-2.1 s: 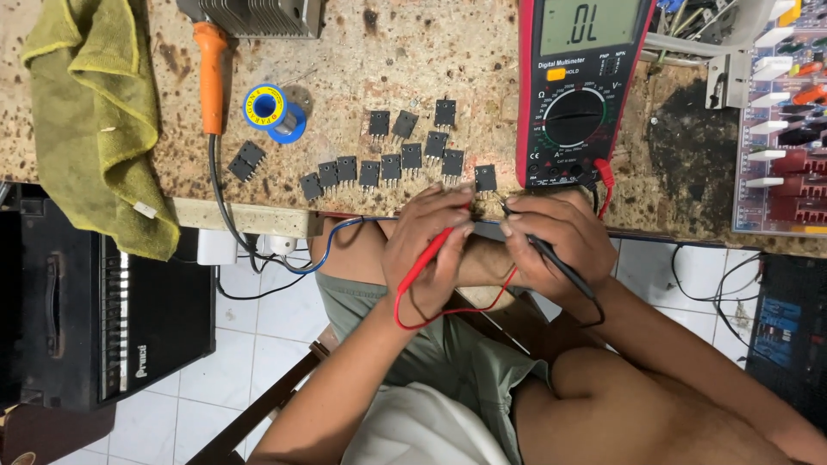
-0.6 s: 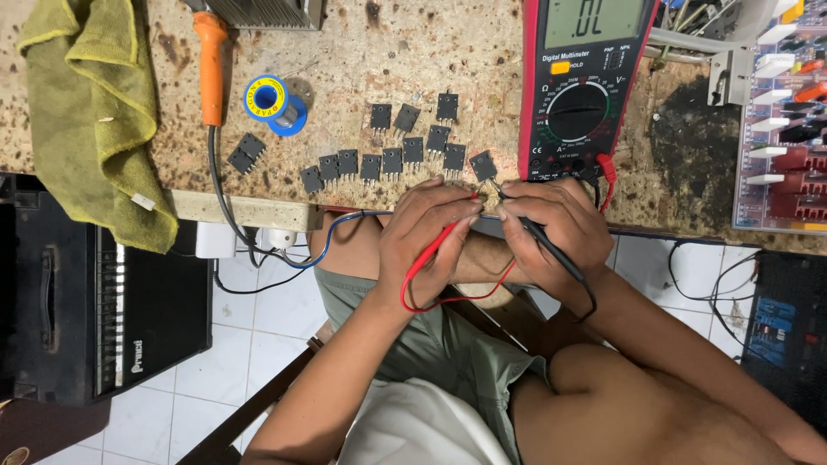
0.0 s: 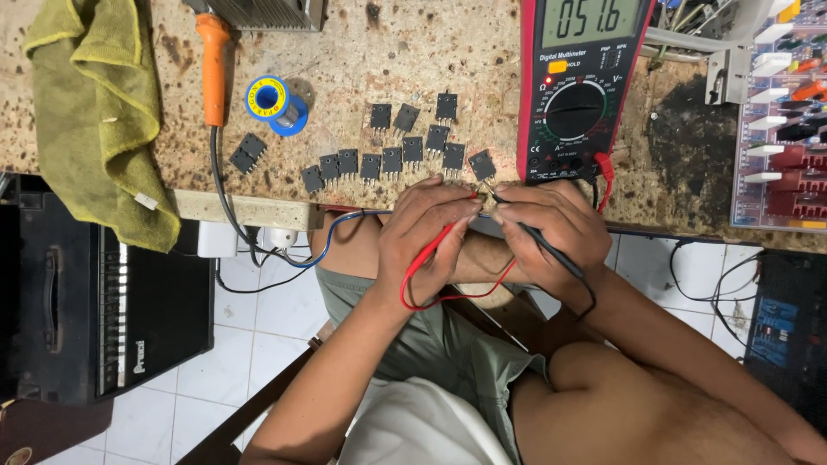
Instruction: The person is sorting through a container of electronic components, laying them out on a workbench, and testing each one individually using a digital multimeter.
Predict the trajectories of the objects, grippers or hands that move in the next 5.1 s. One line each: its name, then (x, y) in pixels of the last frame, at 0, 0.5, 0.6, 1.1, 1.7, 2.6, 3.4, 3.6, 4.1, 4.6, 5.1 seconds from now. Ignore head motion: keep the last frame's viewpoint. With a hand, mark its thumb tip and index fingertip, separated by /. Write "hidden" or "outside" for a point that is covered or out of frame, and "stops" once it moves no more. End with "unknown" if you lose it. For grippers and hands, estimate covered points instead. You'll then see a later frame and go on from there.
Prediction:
red multimeter probe: (430, 249) (429, 249) (428, 249) (416, 277) (421, 294) (389, 302) (393, 306) (395, 307) (397, 290) (434, 297) (419, 282)
black multimeter probe: (548, 245) (546, 242) (545, 242) (566, 264) (483, 290) (489, 272) (504, 274) (505, 277) (555, 241) (530, 253) (542, 245)
left hand: (468, 215)/(479, 208) (469, 216)/(480, 209) (470, 215)/(479, 208) (455, 237)/(466, 219) (463, 280)/(467, 272) (448, 262)/(451, 262) (449, 268)/(457, 271) (454, 269)/(460, 272) (441, 256)/(443, 244) (476, 289)/(461, 271) (460, 272)/(448, 268)
right hand: (501, 211)/(497, 210) (504, 204)/(503, 204) (504, 205)/(503, 206) (535, 258)/(525, 244) (517, 325)/(503, 305) (495, 273)/(493, 277) (480, 280)/(484, 277) (481, 285)/(484, 282) (562, 257)/(538, 273) (518, 280)/(512, 272) (556, 256)/(523, 240)

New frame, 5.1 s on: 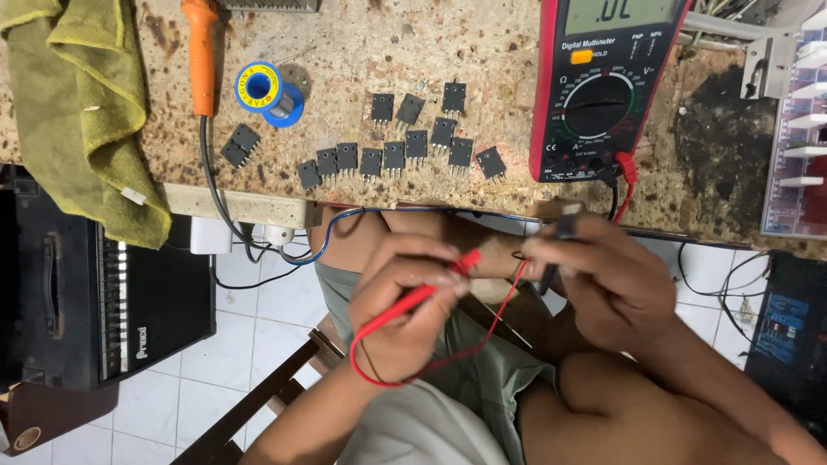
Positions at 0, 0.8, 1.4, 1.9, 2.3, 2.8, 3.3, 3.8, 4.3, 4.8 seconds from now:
red multimeter probe: (421, 293) (452, 249) (454, 250) (450, 252) (451, 250) (451, 253) (497, 284) (518, 281) (539, 286) (530, 281)
black multimeter probe: (556, 252) (568, 250) (562, 244) (561, 244) (559, 243) (562, 248) (574, 231) (588, 231) stops
black power transistor: (490, 161) (490, 161) (490, 161) (490, 161) (490, 161) (490, 161) (490, 161) (495, 156) (426, 204) (423, 214)
left hand: (466, 283)/(454, 278) (479, 224)/(491, 217) (484, 222)/(495, 220) (476, 225)/(489, 224) (477, 224)/(490, 222) (480, 228)/(492, 222) (499, 264)/(512, 227) (503, 182)/(483, 161) (442, 225)/(414, 154) (444, 233)/(399, 170)
right hand: (571, 265)/(535, 245) (540, 234)/(531, 210) (539, 229)/(528, 203) (534, 231)/(523, 205) (533, 231)/(523, 208) (539, 229)/(523, 206) (540, 244)/(534, 229) (558, 238)/(552, 226) (577, 225)/(561, 222) (573, 240)/(563, 223)

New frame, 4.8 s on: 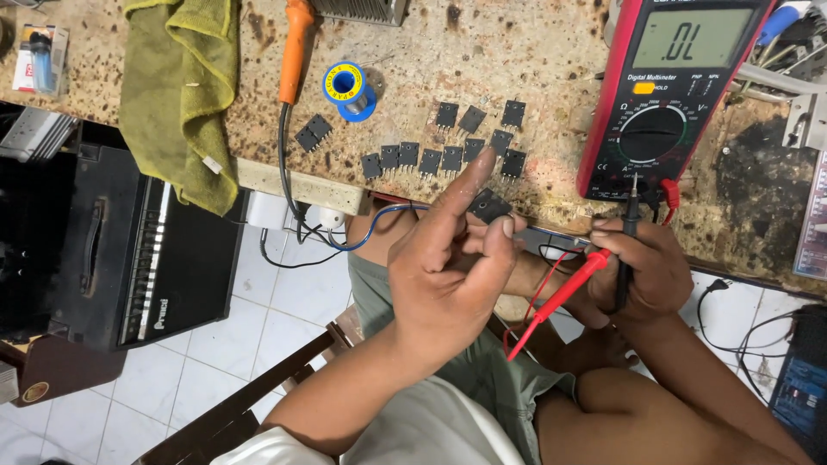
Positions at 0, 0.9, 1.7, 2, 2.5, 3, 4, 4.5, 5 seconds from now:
red multimeter probe: (565, 291) (553, 280) (546, 283) (544, 283) (545, 285) (546, 282) (543, 283) (539, 279) (456, 281)
black multimeter probe: (627, 248) (619, 251) (615, 249) (615, 250) (615, 247) (615, 247) (614, 249) (611, 251) (566, 262)
black power transistor: (488, 207) hidden (454, 73) stops
black power transistor: (513, 163) (513, 163) (513, 163) (510, 163) (515, 178) (520, 184) (509, 179) (503, 173) (502, 172)
left hand: (507, 225)/(479, 163) (415, 31)/(427, 6) (510, 177)/(528, 133) (515, 174)/(520, 158) (505, 191)/(504, 140) (507, 201)/(503, 151) (498, 191)/(496, 155) (497, 184)/(500, 168) (492, 277)/(507, 252)
right hand: (613, 256)/(602, 241) (602, 257)/(592, 232) (601, 259)/(592, 238) (599, 260)/(592, 238) (597, 260)/(590, 237) (598, 260)/(591, 238) (598, 260)/(591, 238) (589, 252)/(585, 241) (547, 262)/(536, 243)

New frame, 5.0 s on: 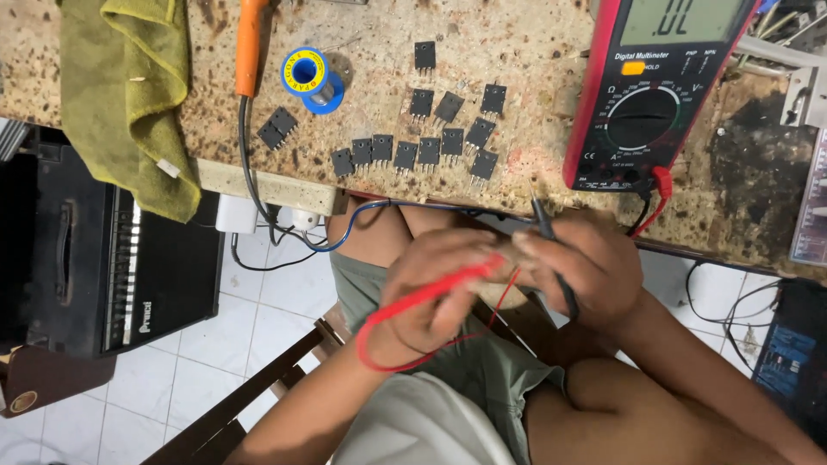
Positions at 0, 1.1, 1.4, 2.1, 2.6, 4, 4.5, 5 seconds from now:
red multimeter probe: (437, 288) (420, 233) (419, 233) (419, 229) (417, 231) (399, 84) (453, 122) (497, 166)
black multimeter probe: (556, 258) (551, 237) (549, 236) (553, 238) (552, 239) (583, 251) stops
black power transistor: (483, 164) (483, 164) (483, 164) (483, 164) (483, 164) (403, 66) (402, 55) (402, 55)
left hand: (476, 282)/(491, 254) (458, 207)/(463, 196) (457, 206)/(464, 195) (459, 206)/(467, 196) (457, 206)/(466, 197) (392, 91)/(388, 95) (457, 118)/(451, 100) (488, 165)/(477, 157)
right hand: (536, 258)/(523, 239) (508, 218)/(505, 199) (509, 208)/(505, 201) (516, 217)/(509, 203) (516, 218)/(507, 206) (549, 232)/(539, 213) (553, 239)/(546, 213) (562, 238)/(551, 205)

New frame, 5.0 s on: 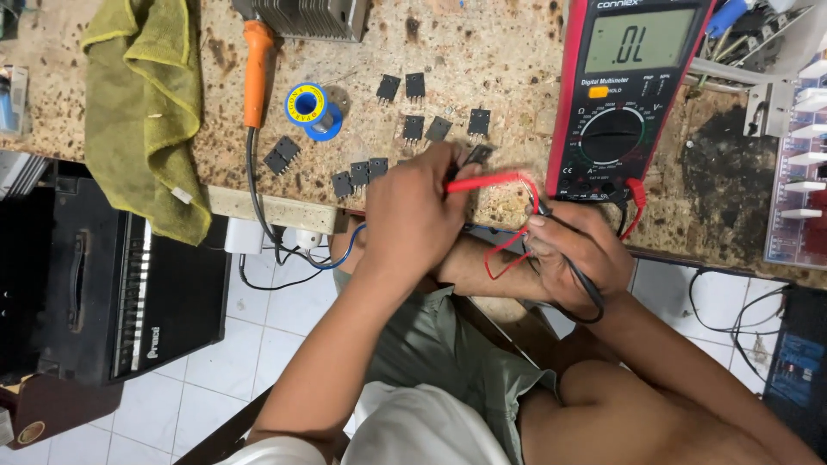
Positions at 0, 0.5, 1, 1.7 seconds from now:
red multimeter probe: (481, 182) (470, 236) (472, 246) (474, 250)
black multimeter probe: (566, 258) (543, 246) stops
black power transistor: (477, 155) (502, 231) (504, 237) (505, 242)
left hand: (472, 181)/(462, 174) (485, 234)/(485, 264) (500, 243)/(499, 260) (494, 247)/(501, 257)
right hand: (542, 245)/(530, 216) (508, 241)/(507, 212) (512, 245)/(510, 212) (511, 271)/(517, 221)

